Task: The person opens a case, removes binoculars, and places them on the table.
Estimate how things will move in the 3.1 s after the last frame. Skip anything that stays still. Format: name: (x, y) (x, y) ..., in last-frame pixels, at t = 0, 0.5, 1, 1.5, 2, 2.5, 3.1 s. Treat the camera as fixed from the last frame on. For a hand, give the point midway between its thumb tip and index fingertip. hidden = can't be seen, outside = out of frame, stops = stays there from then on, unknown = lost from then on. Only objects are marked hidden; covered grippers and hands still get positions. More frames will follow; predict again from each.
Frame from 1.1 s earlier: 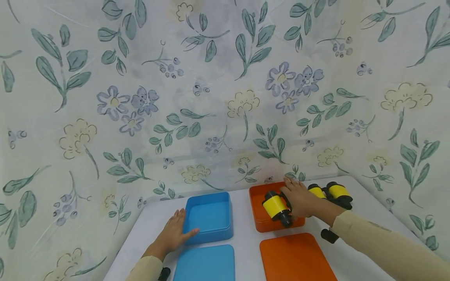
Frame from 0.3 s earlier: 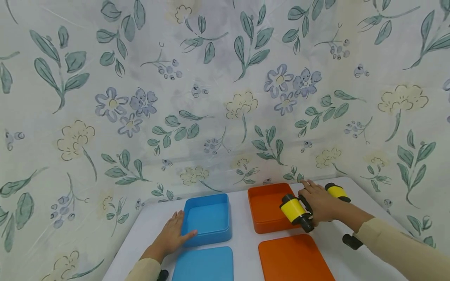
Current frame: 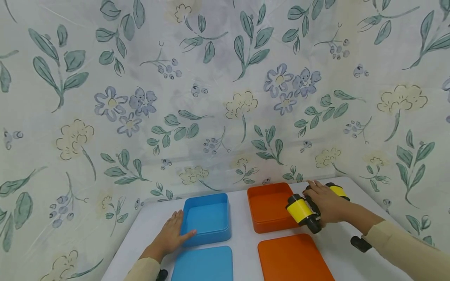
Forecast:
yellow and black binoculars: (311, 209) (327, 216) (337, 222) (348, 228) (355, 234) (359, 240) (361, 243)
right hand: (298, 210) (309, 217) (321, 223) (330, 228) (339, 235) (340, 240) (344, 243)

